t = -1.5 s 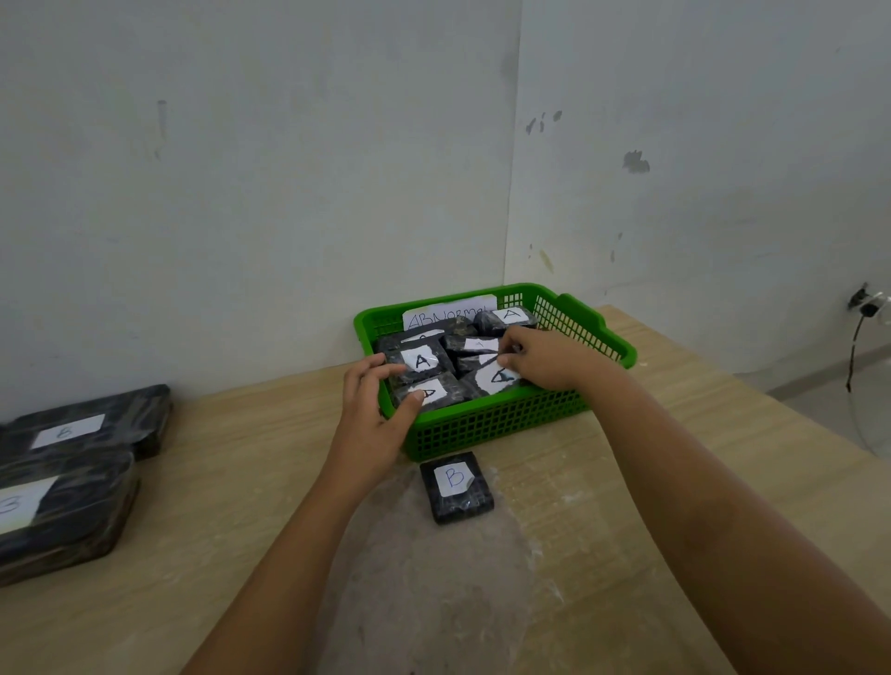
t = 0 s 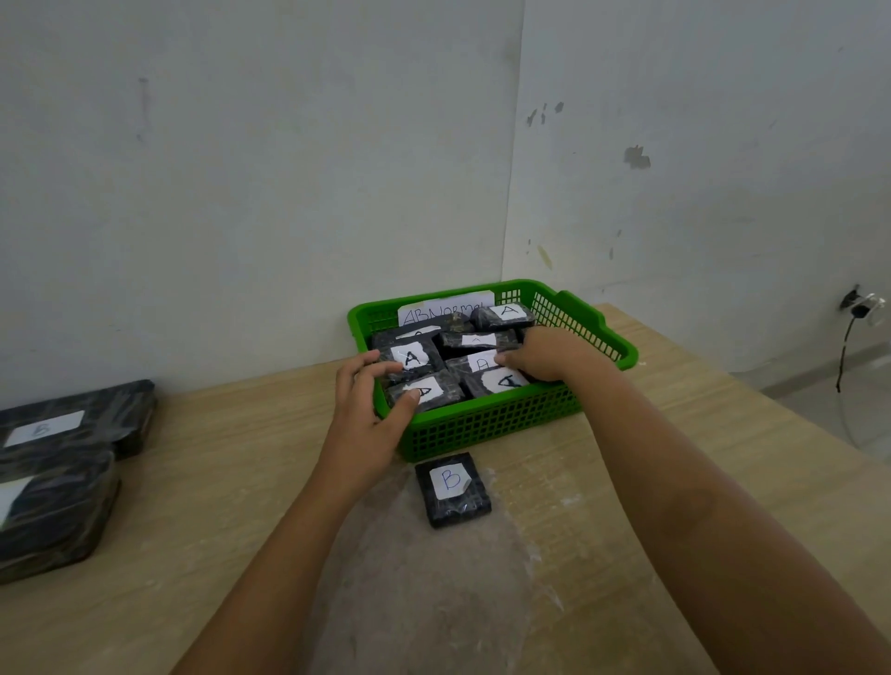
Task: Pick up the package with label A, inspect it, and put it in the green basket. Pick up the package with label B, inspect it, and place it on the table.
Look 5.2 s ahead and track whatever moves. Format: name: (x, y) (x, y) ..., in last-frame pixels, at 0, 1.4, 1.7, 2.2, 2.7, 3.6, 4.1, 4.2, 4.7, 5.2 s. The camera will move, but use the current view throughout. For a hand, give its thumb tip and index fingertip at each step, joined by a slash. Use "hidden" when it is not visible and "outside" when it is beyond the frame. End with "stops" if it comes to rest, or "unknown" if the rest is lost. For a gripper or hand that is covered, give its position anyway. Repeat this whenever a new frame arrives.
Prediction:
large black wrapped package labeled B: (45, 512) (45, 512) (45, 512) (62, 512) (188, 483) (236, 513) (226, 512) (231, 506) (224, 502) (236, 513)
left hand: (415, 392)/(405, 365) (75, 582)/(69, 557) outside (8, 546)/outside (95, 560)/(11, 528) (125, 625)/(121, 531) (126, 618)/(120, 529) (156, 627)/(130, 528) (130, 650)/(121, 527) (139, 594)/(131, 524)
right hand: (493, 349)/(523, 364) (149, 628)/(170, 581) (147, 629)/(164, 581) (152, 639)/(166, 577) (209, 522)/(263, 477) (201, 585)/(245, 508) (175, 633)/(244, 507) (176, 626)/(248, 504) (233, 541)/(255, 500) (230, 528)/(258, 494)

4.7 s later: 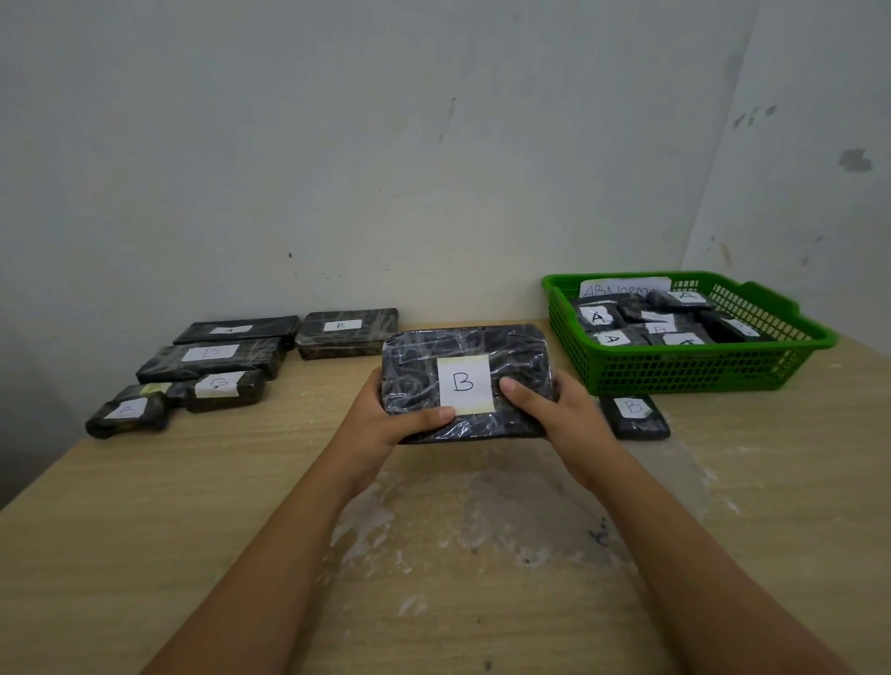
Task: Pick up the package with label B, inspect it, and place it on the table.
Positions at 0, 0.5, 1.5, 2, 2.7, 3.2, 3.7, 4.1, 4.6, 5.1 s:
large black wrapped package labeled B: (465, 383) (472, 392) (477, 404) (482, 419) (481, 422) (479, 427) (474, 429) (468, 422) (467, 414) (460, 406)
left hand: (453, 422)/(424, 370) (454, 396)/(427, 372) (464, 398)/(427, 377) (450, 382)/(436, 380) (448, 384)/(433, 382) (448, 390)/(432, 381) (444, 391)/(430, 382) (459, 408)/(425, 388) (467, 435)/(427, 387) (425, 394)/(425, 382)
right hand: (502, 384)/(506, 371) (507, 372)/(509, 367) (486, 388)/(504, 379) (496, 388)/(516, 380) (500, 374)/(515, 376) (482, 391)/(521, 385) (472, 408)/(516, 383) (469, 416)/(511, 380) (473, 415)/(511, 371) (491, 393)/(504, 370)

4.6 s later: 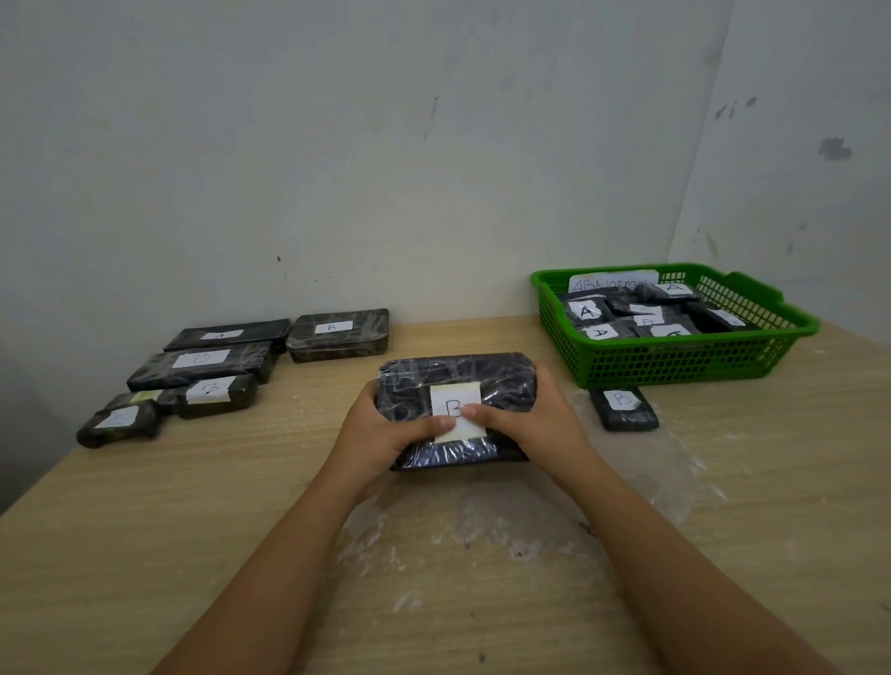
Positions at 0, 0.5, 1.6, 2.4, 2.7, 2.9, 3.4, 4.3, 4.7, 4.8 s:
large black wrapped package labeled B: (457, 411) (450, 403) (439, 398) (449, 385) (448, 384) (452, 386) (463, 391) (464, 389) (471, 386) (475, 385)
left hand: (457, 432)/(417, 386) (415, 393)/(415, 381) (391, 369)/(399, 376) (423, 372)/(402, 366) (419, 369)/(400, 361) (412, 372)/(406, 368) (430, 384)/(414, 379) (441, 384)/(417, 376) (450, 384)/(421, 378) (441, 385)/(425, 381)
right hand: (463, 412)/(500, 367) (480, 390)/(493, 366) (477, 425)/(484, 357) (492, 363)/(495, 367) (481, 367)/(495, 359) (479, 368)/(498, 363) (473, 378)/(506, 367) (463, 384)/(510, 360) (469, 383)/(514, 361) (473, 380)/(517, 357)

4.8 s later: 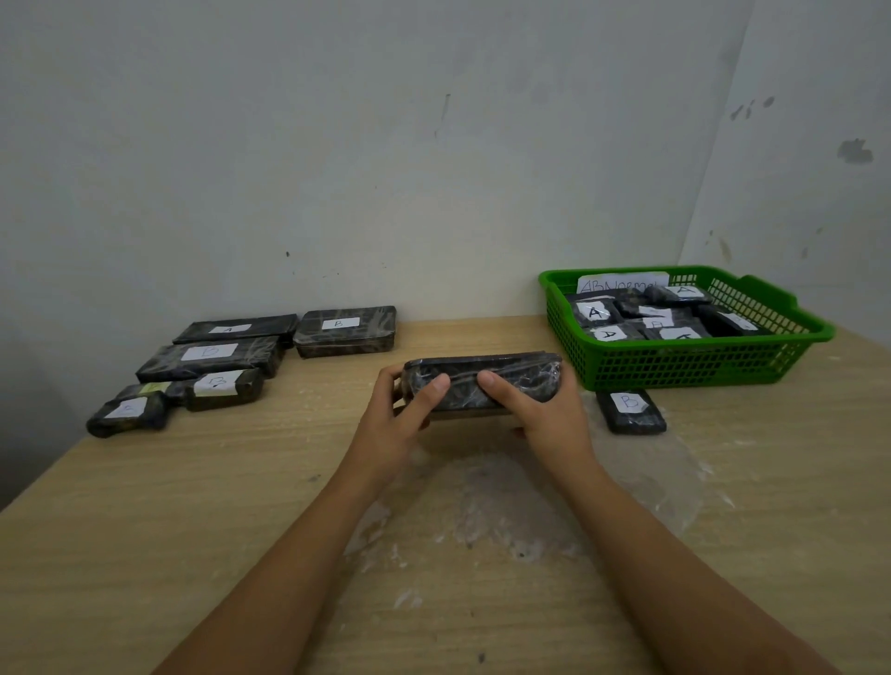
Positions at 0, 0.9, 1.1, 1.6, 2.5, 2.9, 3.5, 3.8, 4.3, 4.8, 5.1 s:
large black wrapped package labeled B: (480, 384) (462, 383) (458, 385) (446, 381) (459, 388) (471, 382) (455, 402) (467, 405) stops
left hand: (446, 384)/(430, 379) (442, 381)/(410, 374) (443, 383)/(408, 375) (437, 377)/(404, 372) (441, 386)/(418, 372) (449, 396)/(422, 362) (406, 353)/(409, 387) (443, 386)/(423, 386) (442, 390)/(425, 387) (444, 399)/(420, 392) (449, 408)/(421, 393)
right hand: (479, 380)/(524, 357) (509, 363)/(516, 351) (504, 367)/(513, 354) (497, 358)/(505, 348) (495, 366)/(518, 358) (509, 353)/(532, 354) (489, 387)/(506, 367) (502, 368)/(508, 361) (495, 388)/(509, 362) (483, 406)/(507, 359) (477, 416)/(513, 350)

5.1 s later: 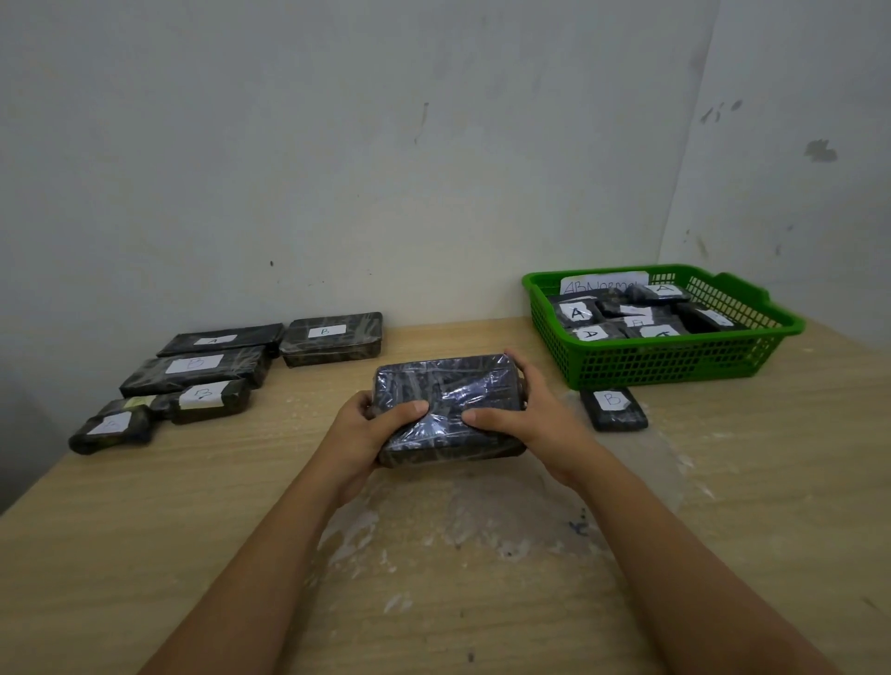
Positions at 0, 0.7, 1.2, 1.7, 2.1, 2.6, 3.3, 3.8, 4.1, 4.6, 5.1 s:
left hand: (434, 411)/(407, 397) (435, 410)/(411, 394) (432, 383)/(414, 388) (439, 383)/(416, 385) (424, 379)/(410, 385) (414, 380)/(410, 393) (395, 370)/(396, 379) (411, 388)/(416, 392) (413, 391)/(419, 392) (427, 405)/(423, 402) (439, 409)/(425, 392)
right hand: (462, 419)/(497, 352) (458, 420)/(506, 346) (459, 395)/(507, 349) (468, 384)/(510, 351) (478, 376)/(509, 348) (482, 372)/(502, 349) (467, 408)/(487, 355) (478, 383)/(500, 369) (483, 387)/(503, 371) (476, 395)/(505, 372) (463, 409)/(500, 366)

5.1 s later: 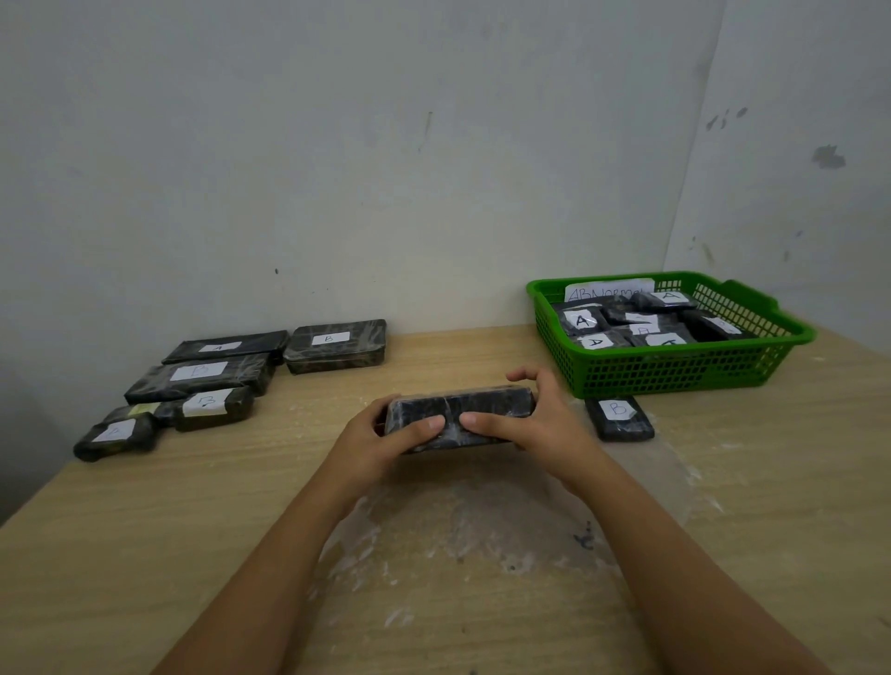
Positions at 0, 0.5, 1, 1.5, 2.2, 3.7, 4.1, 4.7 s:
large black wrapped package labeled B: (458, 418) (463, 418) (456, 415) (458, 403) (453, 398) (441, 397) (446, 401) (449, 410)
left hand: (442, 419)/(428, 401) (431, 408)/(426, 395) (420, 401)/(422, 401) (410, 393)/(420, 401) (391, 370)/(407, 384) (410, 398)/(412, 369) (420, 395)/(419, 360) (430, 402)/(420, 363)
right hand: (465, 420)/(504, 375) (470, 408)/(510, 375) (483, 392)/(497, 382) (500, 376)/(502, 378) (495, 368)/(503, 355) (471, 387)/(466, 355) (467, 390)/(469, 366) (460, 400)/(464, 370)

